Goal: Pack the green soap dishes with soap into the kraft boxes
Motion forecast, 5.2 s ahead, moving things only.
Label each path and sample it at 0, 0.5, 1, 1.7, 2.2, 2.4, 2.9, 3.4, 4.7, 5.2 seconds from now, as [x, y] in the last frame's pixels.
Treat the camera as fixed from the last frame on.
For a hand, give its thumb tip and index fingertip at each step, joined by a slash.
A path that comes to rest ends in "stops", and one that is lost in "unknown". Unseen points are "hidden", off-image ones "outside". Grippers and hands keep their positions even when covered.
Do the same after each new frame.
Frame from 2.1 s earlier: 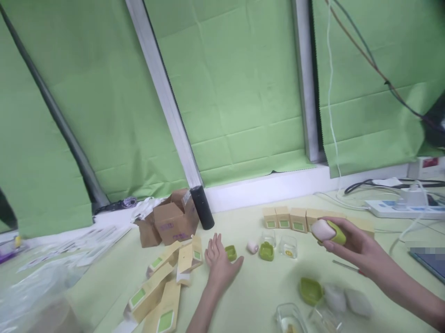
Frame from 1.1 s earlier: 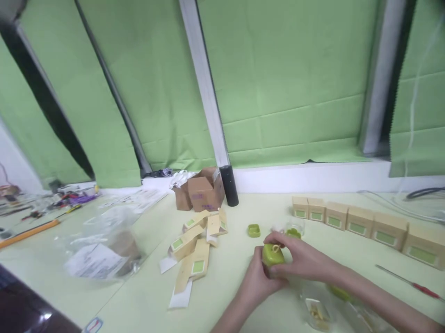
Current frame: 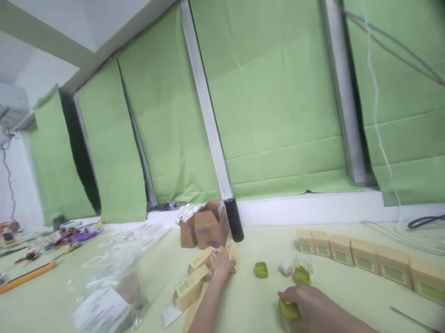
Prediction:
green soap dish with white soap: [289, 309] [308, 241] hidden hidden hidden hidden hidden hidden hidden hidden
clear plastic cover: [289, 323] [302, 246] hidden hidden hidden hidden hidden hidden hidden hidden
kraft box with green label: [232, 254] [303, 297] [320, 322] [284, 287] [285, 295] [287, 295] outside outside [284, 242] [293, 239]
left hand: [236, 247]/[231, 242] [317, 323]/[287, 264] [323, 331]/[296, 279] [288, 294]/[288, 282] [286, 293]/[287, 283] [293, 297]/[291, 285] outside outside unknown
right hand: [301, 318]/[287, 310] [312, 244]/[301, 234] [308, 274]/[296, 270] [307, 329]/[289, 328] [306, 322]/outside [310, 320]/[301, 325] outside/[283, 323] outside/[274, 321] [279, 236]/[276, 229] [297, 280]/[298, 276]

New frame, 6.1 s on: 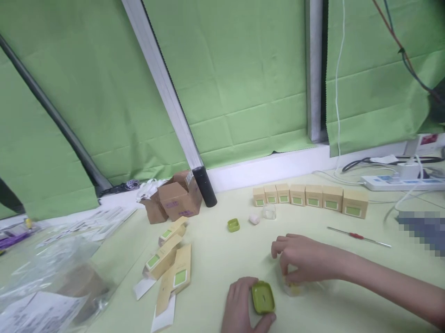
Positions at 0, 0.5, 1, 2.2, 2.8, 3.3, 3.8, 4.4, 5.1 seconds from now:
green soap dish: [263, 297] [258, 234] [266, 247] [274, 266] [272, 250] [253, 243] [254, 243] [263, 264] [264, 270]
white soap: [332, 255] [332, 255] [332, 255] [332, 255] [332, 255] [329, 255] [275, 224] [263, 254] [266, 262]
small yellow loop: [292, 284] [271, 235] [267, 244] [262, 261] [261, 250] [252, 243] hidden hidden hidden
left hand: [265, 318]/[260, 282] [251, 234]/[247, 224] [264, 249]/[266, 247] [264, 262]/[267, 263] [257, 251]/[263, 256] [246, 240]/[251, 237] [251, 243]/[254, 237] [253, 246]/[261, 248] [257, 257]/[262, 256]
right hand: [292, 281]/[289, 285] [275, 241]/[275, 238] [275, 253]/[265, 251] [278, 281]/[263, 251] [277, 266]/[264, 238] [331, 255]/[313, 241] [270, 226]/[263, 216] [269, 259]/[251, 249] [268, 269]/[253, 258]

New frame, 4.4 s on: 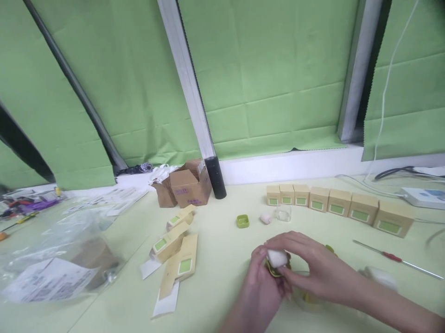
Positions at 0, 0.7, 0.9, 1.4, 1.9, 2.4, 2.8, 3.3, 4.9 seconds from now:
green soap dish: [275, 268] [276, 275] [278, 276] [282, 286] [277, 276] [277, 278] [275, 279] [289, 251] [268, 253]
clear plastic cover: [282, 214] [282, 214] [282, 214] [282, 214] [282, 214] [282, 214] [282, 214] [282, 214] [266, 264]
white soap: [277, 258] [277, 265] [280, 267] [281, 277] [270, 270] [277, 273] [274, 273] [277, 249] hidden
left hand: [267, 249]/[275, 251] [270, 261]/[276, 260] [272, 265]/[278, 264] [272, 273]/[277, 273] [268, 251]/[277, 264] [279, 259]/[279, 263] [280, 260]/[279, 263] [251, 234]/[263, 240] [274, 284]/[264, 257]
right hand: [286, 266]/[266, 252] [284, 278]/[267, 263] [284, 279]/[268, 266] [283, 287]/[266, 274] [289, 274]/[274, 265] [293, 273]/[287, 275] [291, 271]/[289, 277] [287, 264]/[274, 235] [277, 266]/[256, 253]

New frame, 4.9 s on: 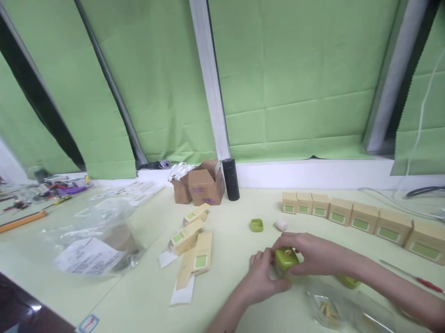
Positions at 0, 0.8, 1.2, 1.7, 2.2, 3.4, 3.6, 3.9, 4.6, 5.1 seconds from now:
green soap dish: [286, 259] [298, 268] [308, 224] [313, 208] [311, 228] hidden hidden hidden hidden hidden
clear plastic cover: [280, 270] [294, 279] [297, 230] [300, 207] hidden hidden hidden hidden hidden hidden
kraft box with green label: [202, 253] [223, 265] [255, 232] [309, 250] [307, 260] [275, 253] [275, 249] [278, 250] [270, 257] [270, 261]
small yellow loop: [289, 253] [298, 262] [315, 216] [320, 206] [307, 214] hidden hidden hidden hidden hidden
left hand: [290, 291]/[280, 263] [227, 283]/[214, 258] [264, 250]/[241, 218] [326, 269]/[285, 224] [322, 281]/[293, 237] [275, 242]/[273, 239] unknown
right hand: [296, 272]/[274, 257] [304, 277]/[285, 267] [306, 224]/[295, 212] [314, 205]/[299, 197] [301, 218]/[295, 221] [281, 292]/[269, 273] [286, 270]/[280, 271] [286, 264]/[279, 252] [275, 248]/[265, 239] [264, 244]/[258, 244]

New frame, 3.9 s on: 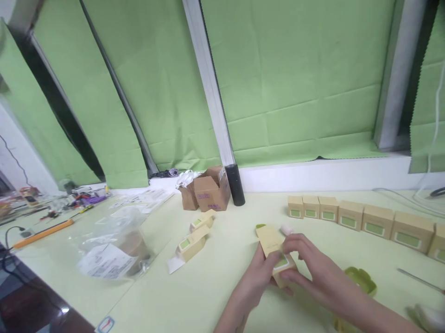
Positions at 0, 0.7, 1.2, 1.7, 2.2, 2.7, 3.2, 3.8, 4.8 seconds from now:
kraft box with green label: [278, 257] [273, 263] [274, 267] [273, 273] [278, 208] [282, 205] stops
clear plastic cover: [332, 312] [332, 312] [332, 312] [332, 312] [332, 312] [332, 312] [307, 293] [284, 246] [284, 246]
clear plastic cover: [382, 327] [382, 327] [382, 327] [382, 327] [382, 327] [382, 327] [382, 327] [382, 327] [324, 290]
small yellow loop: hidden hidden hidden hidden hidden [336, 314] [365, 292] [408, 259] [363, 244]
left hand: [282, 252]/[280, 239] [281, 284]/[264, 258] [282, 284]/[262, 261] [285, 297]/[255, 251] [279, 292]/[261, 252] [336, 326]/[315, 269] [322, 321]/[314, 284] [366, 325]/[350, 273] [336, 303]/[323, 274]
right hand: [288, 272]/[281, 259] [277, 254]/[267, 245] [266, 250]/[261, 250] [281, 282]/[262, 256] [270, 204]/[266, 198] [370, 283]/[356, 286] [312, 293]/[321, 305] [416, 265]/[411, 266] [369, 245]/[360, 246]

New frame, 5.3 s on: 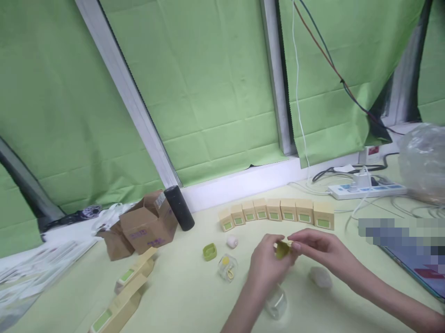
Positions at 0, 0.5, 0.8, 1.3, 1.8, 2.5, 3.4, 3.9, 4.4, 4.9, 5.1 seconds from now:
green soap dish: [282, 249] [235, 267] [237, 263] [246, 268] [251, 273] [253, 289] [239, 274] [237, 271] [244, 277] [246, 292] [249, 294]
white soap: [321, 277] hidden hidden hidden hidden hidden hidden [306, 267] [250, 258] [256, 278] [255, 283]
small yellow loop: [286, 240] [246, 246] [248, 256] [251, 265] [248, 274] [243, 289] [230, 264] [238, 269] hidden hidden hidden
left hand: [294, 254]/[288, 244] [224, 251]/[238, 256] [229, 262]/[239, 254] [244, 272]/[249, 260] [245, 271]/[254, 269] [250, 285]/[254, 281] [234, 264]/[234, 263] [227, 257]/[241, 258] [242, 277]/[241, 259] [244, 274]/[249, 267] [244, 277]/[249, 271]
right hand: [294, 245]/[288, 243] [244, 251]/[239, 245] [246, 265]/[243, 258] [251, 259]/[251, 268] [257, 268]/[258, 281] [261, 308]/[239, 279] [254, 271]/[248, 248] [304, 278]/[296, 271] [246, 268]/[240, 252] [254, 286]/[237, 278] [254, 290]/[237, 283]

